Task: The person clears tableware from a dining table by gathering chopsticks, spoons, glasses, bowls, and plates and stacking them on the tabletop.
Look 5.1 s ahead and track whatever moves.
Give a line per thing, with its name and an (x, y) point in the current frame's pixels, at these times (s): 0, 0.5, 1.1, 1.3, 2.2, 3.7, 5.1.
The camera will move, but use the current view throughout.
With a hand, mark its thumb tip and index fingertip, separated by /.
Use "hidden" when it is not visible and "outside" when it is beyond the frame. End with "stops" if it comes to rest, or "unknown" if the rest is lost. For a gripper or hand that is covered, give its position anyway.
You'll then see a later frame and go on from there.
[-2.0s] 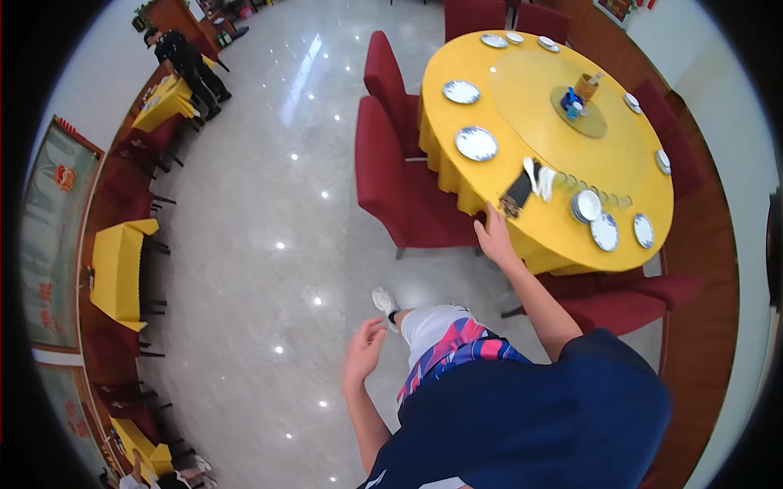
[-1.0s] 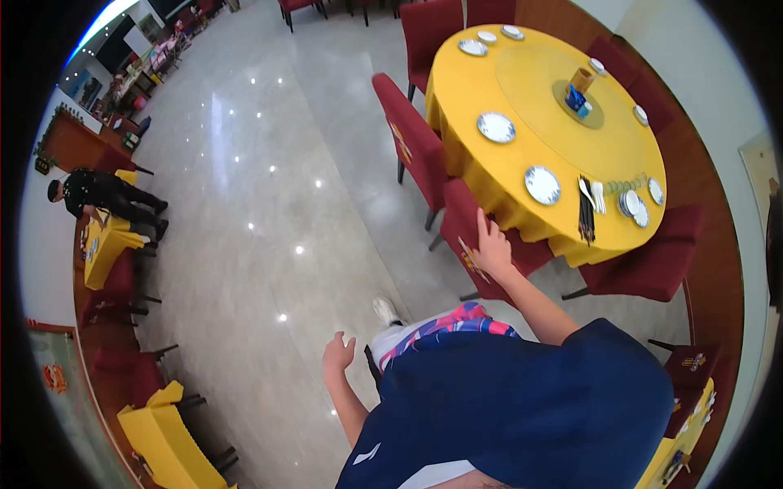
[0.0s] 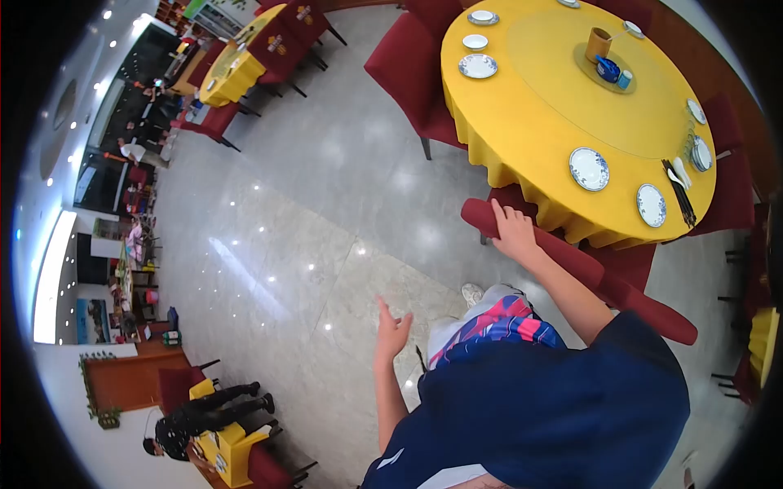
white bowl with blue rim: (475, 43) (475, 43) (475, 43) (475, 43) outside outside outside
white bowl with blue rim: (482, 16) (482, 16) (482, 16) (482, 16) (482, 16) outside outside
left hand: (409, 316)/(378, 297) (372, 197)/(367, 184) (327, 102)/(336, 102) (340, 70)/(347, 73) outside outside outside
right hand: (498, 238)/(497, 201) (457, 187)/(464, 194) (427, 88)/(418, 99) (456, 53)/(451, 63) (414, 6)/(406, 11) outside outside

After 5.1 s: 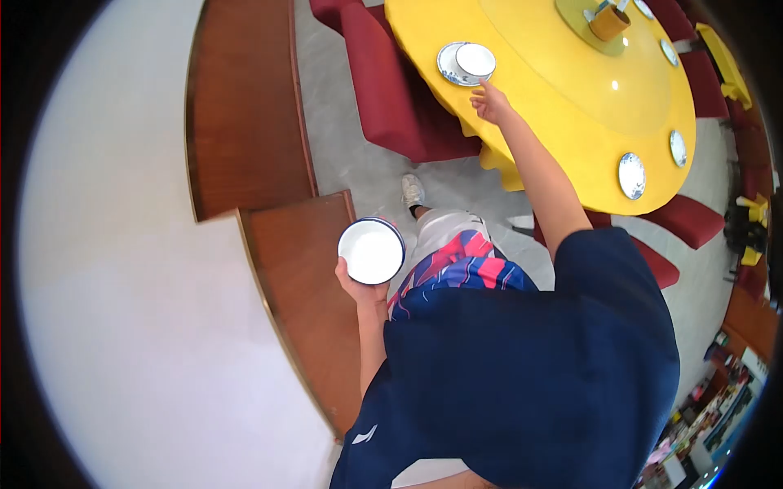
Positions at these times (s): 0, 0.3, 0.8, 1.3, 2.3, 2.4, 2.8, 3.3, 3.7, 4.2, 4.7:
white bowl with blue rim: (373, 248) (322, 184) (341, 120) (292, 49) outside outside outside outside outside outside hidden
white bowl with blue rim: (371, 253) (319, 188) (337, 124) (289, 54) outside outside outside outside outside outside hidden
white bowl with blue rim: (475, 61) (476, 64) (468, 51) (336, 38) outside outside outside outside outside outside hidden
left hand: (339, 256)/(364, 223) (286, 194)/(319, 162) (306, 117)/(349, 105) (306, 41)/(345, 46) outside outside outside outside outside outside unknown
right hand: (480, 76)/(472, 91) (483, 73)/(475, 82) (478, 67)/(471, 80) (358, 38)/(362, 57) outside outside outside outside outside outside unknown

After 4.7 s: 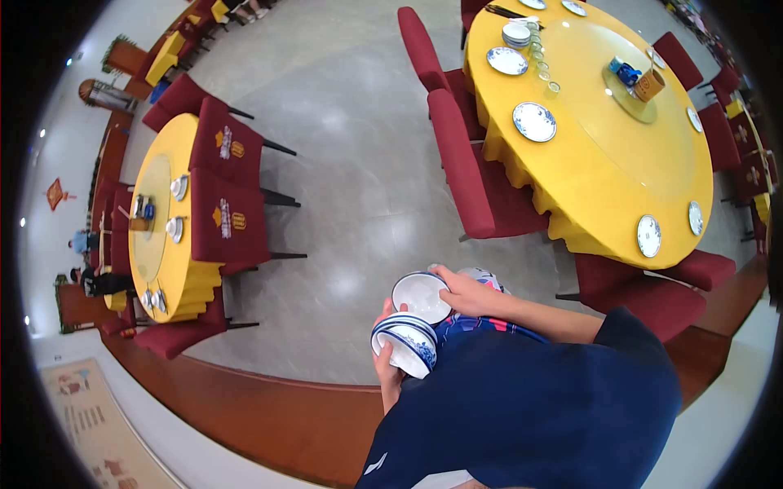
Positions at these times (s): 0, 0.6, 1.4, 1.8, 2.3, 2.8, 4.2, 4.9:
white bowl with blue rim: (406, 336) (328, 198) (294, 77) (324, 13) outside hidden hidden (512, 24)
white bowl with blue rim: (405, 342) (321, 198) (289, 76) (322, 11) outside hidden hidden (513, 22)
white bowl with blue rim: (401, 350) (315, 202) (285, 75) (318, 9) outside outside (503, 14) (515, 21)
white bowl with blue rim: (421, 297) (341, 187) (302, 74) (331, 14) outside hidden hidden (511, 25)
left hand: (389, 341)/(387, 312) (313, 197)/(329, 178) (288, 76)/(300, 69) (320, 16)/(330, 12) outside outside (512, 12)/(519, 16) outside
right hand: (443, 292)/(433, 273) (351, 178)/(349, 171) (315, 64)/(314, 69) (344, 1)/(341, 9) outside outside (496, 20)/(495, 34) (509, 21)/(510, 33)

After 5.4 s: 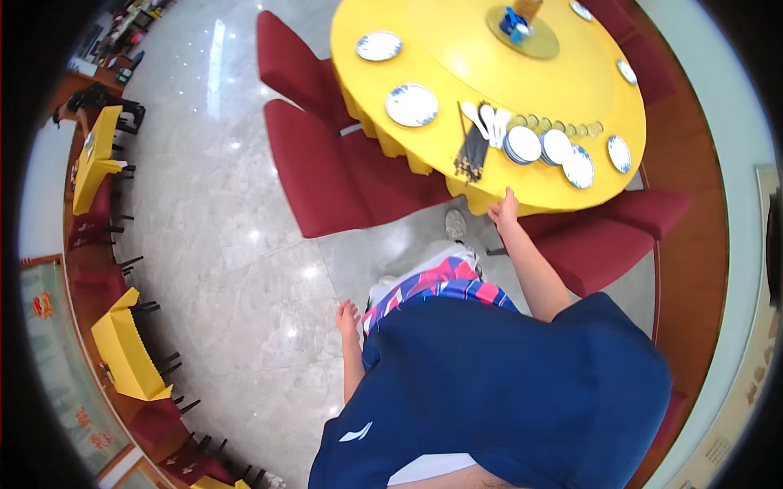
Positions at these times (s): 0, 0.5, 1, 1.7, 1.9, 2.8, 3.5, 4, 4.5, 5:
blue floral white plate: (412, 105) (412, 105) (415, 105) (381, 54) (368, 49) (386, 52) (388, 32) outside outside outside
blue floral white plate: (378, 46) (378, 46) (378, 46) (378, 46) (378, 46) (386, 54) (387, 34) outside outside outside
left hand: (349, 303)/(349, 298) (317, 327)/(322, 322) (257, 326)/(260, 323) (197, 192)/(201, 193) (196, 191)/(199, 191) (195, 65)/(201, 73) (239, 8)/(239, 19) outside/(258, 1) outside outside
right hand: (507, 186)/(504, 191) (411, 175)/(417, 178) (413, 117)/(406, 125) (378, 67)/(376, 66) (367, 62)/(366, 62) (377, 67)/(376, 75) (381, 43)/(384, 47) outside outside outside

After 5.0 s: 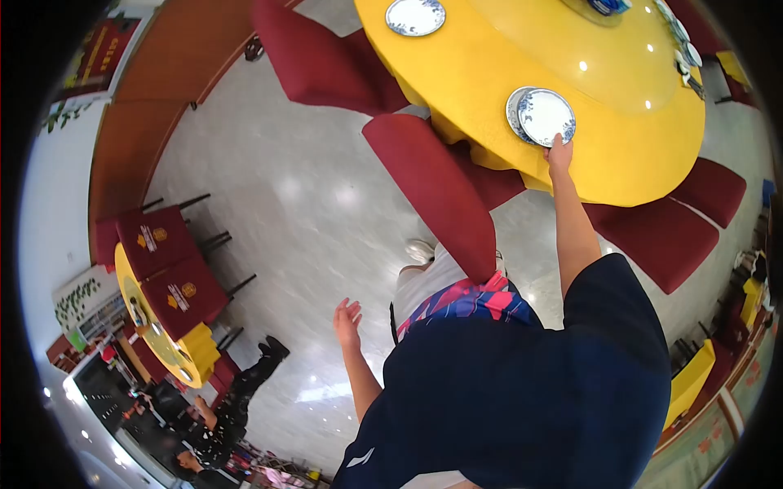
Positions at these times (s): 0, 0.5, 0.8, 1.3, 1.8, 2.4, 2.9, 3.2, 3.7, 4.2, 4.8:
blue floral white plate: (546, 117) (545, 113) (527, 109) (480, 73) (446, 42) (428, 20) (421, 7) outside outside outside outside
blue floral white plate: (544, 119) (543, 112) (520, 107) (468, 69) (429, 33) (410, 8) outside outside outside outside outside
blue floral white plate: (529, 114) (542, 112) (520, 108) (470, 70) (432, 35) (413, 10) outside outside outside outside outside
blue floral white plate: (415, 16) (415, 16) (415, 16) (415, 16) (415, 16) (415, 16) (417, 8) outside outside outside outside
left hand: (342, 306)/(347, 298) (330, 272)/(337, 271) (281, 255)/(290, 252) (259, 250)/(266, 249) (201, 162)/(209, 163) (186, 123)/(192, 128) (184, 64)/(187, 68) (204, 20)/(208, 23) outside outside outside
right hand: (556, 132)/(558, 133) (555, 128)/(564, 135) (522, 124)/(518, 125) (469, 83)/(467, 81) (434, 50)/(432, 48) (413, 27)/(417, 31) (403, 15)/(407, 22) (398, 4)/(401, 17) outside/(414, 4) outside outside

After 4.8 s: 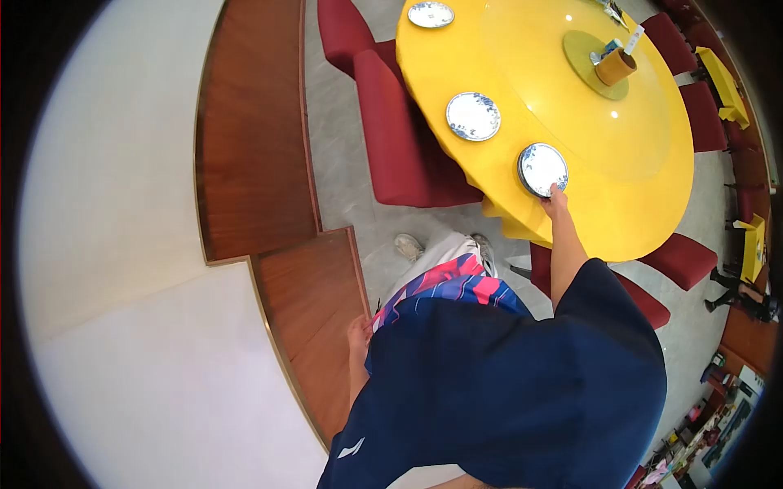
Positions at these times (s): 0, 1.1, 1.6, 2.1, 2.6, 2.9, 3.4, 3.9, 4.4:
blue floral white plate: (543, 170) (502, 142) (501, 140) (501, 142) (484, 101) (482, 96) (476, 84) (463, 87) (457, 55)
blue floral white plate: (542, 171) (501, 142) (499, 140) (499, 142) (482, 100) (480, 95) (475, 84) (462, 87) (456, 55)
blue floral white plate: (541, 171) (499, 142) (498, 139) (499, 141) (481, 100) (479, 95) (473, 84) (460, 87) (454, 55)
blue floral white plate: (540, 172) (499, 142) (498, 139) (497, 141) (481, 100) (478, 95) (472, 82) (458, 85) (452, 53)
blue floral white plate: (472, 116) (472, 116) (472, 116) (484, 114) (448, 59) (444, 46) (444, 24) (427, 33) (411, 3)
left hand: (361, 317)/(363, 314) (306, 184)/(310, 187) (289, 157)/(294, 160) (254, 114)/(261, 116) (269, 98)/(275, 98) (261, 82)/(266, 86) (255, 47)/(258, 54) (239, 18)/(244, 22) (232, 6)/(241, 8)
right hand: (552, 182)/(548, 181) (509, 156)/(515, 160) (506, 157)/(513, 161) (504, 160)/(511, 165) (477, 108)/(483, 116) (474, 100)/(478, 107) (462, 85)/(470, 94) (448, 86)/(458, 91) (443, 54)/(453, 59)

